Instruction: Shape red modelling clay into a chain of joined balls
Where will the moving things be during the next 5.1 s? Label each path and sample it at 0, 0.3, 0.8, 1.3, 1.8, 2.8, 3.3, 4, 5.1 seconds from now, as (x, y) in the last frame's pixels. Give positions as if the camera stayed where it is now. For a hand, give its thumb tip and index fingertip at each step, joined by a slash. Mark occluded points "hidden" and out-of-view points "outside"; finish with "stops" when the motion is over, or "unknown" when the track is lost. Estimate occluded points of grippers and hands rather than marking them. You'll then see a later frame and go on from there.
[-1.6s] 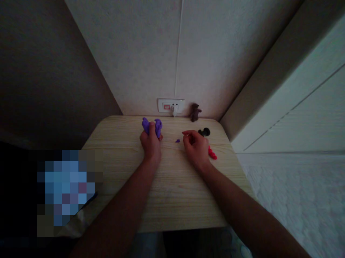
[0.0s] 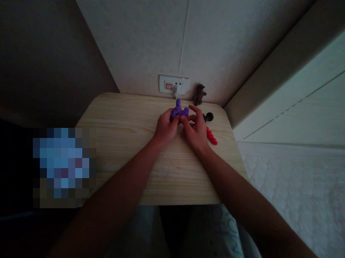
large piece of purple modelling clay: (180, 113) (180, 115) (176, 113) (182, 112) (179, 117) (188, 117) (185, 119) (186, 115) (182, 113)
left hand: (180, 115)/(183, 112) (179, 116)/(180, 111) (175, 113)/(171, 108) (180, 114)/(180, 113) (177, 111)/(180, 115) (190, 124)/(189, 115) (185, 121)/(185, 120) (188, 117)/(183, 116) (187, 116)/(180, 102)
right hand: (181, 116)/(188, 107) (180, 117)/(184, 114) (178, 116)/(188, 109) (183, 115)/(190, 107) (181, 117)/(180, 107) (191, 118)/(192, 110) (189, 111)/(189, 113) (193, 108)/(200, 110) (181, 116)/(184, 111)

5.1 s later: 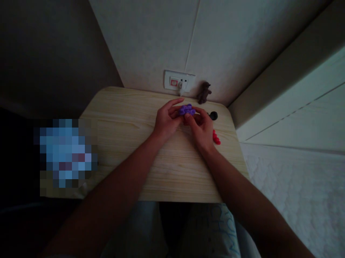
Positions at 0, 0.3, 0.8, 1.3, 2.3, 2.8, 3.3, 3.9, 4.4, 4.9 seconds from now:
large piece of purple modelling clay: (187, 110) (187, 113) (189, 110) (187, 114) (187, 115) (187, 112) (184, 116) (180, 116) (179, 123) (181, 123)
left hand: (192, 114)/(185, 99) (194, 118)/(188, 108) (195, 113)/(191, 106) (189, 111)/(187, 109) (187, 110)/(187, 113) (188, 109)/(184, 108) (186, 106)/(185, 112) (178, 105)/(178, 113) (176, 97)/(175, 118) (183, 104)/(182, 118)
right hand: (186, 113)/(189, 108) (187, 113)/(186, 112) (190, 111)/(190, 110) (186, 114)/(190, 112) (190, 111)/(187, 115) (182, 117)/(188, 107) (185, 113)/(185, 111) (176, 122)/(180, 114) (176, 121)/(175, 124) (184, 113)/(182, 123)

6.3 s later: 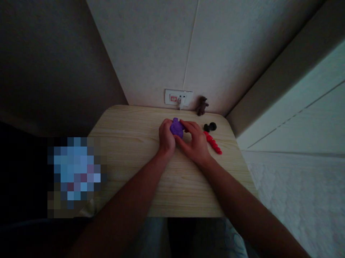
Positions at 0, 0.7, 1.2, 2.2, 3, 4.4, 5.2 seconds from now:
large piece of purple modelling clay: (176, 128) (185, 125) (186, 127) (184, 136) (183, 136) (183, 130) (184, 131)
left hand: (169, 120)/(171, 127) (185, 121)/(186, 121) (187, 121)/(185, 128) (184, 122)/(182, 139) (181, 122)/(181, 135) (179, 120)/(178, 132) (179, 120)/(178, 132)
right hand: (175, 135)/(179, 122) (183, 127)/(183, 128) (195, 119)/(191, 133) (187, 128)/(187, 142) (185, 125)/(185, 139) (211, 112)/(213, 114) (202, 111)/(206, 112)

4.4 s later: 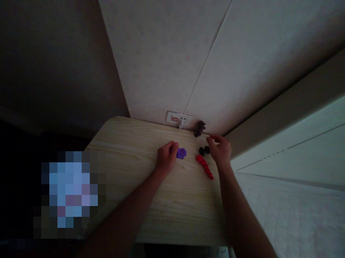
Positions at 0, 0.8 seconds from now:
right hand: (207, 138)/(209, 138) (199, 133)/(203, 134)

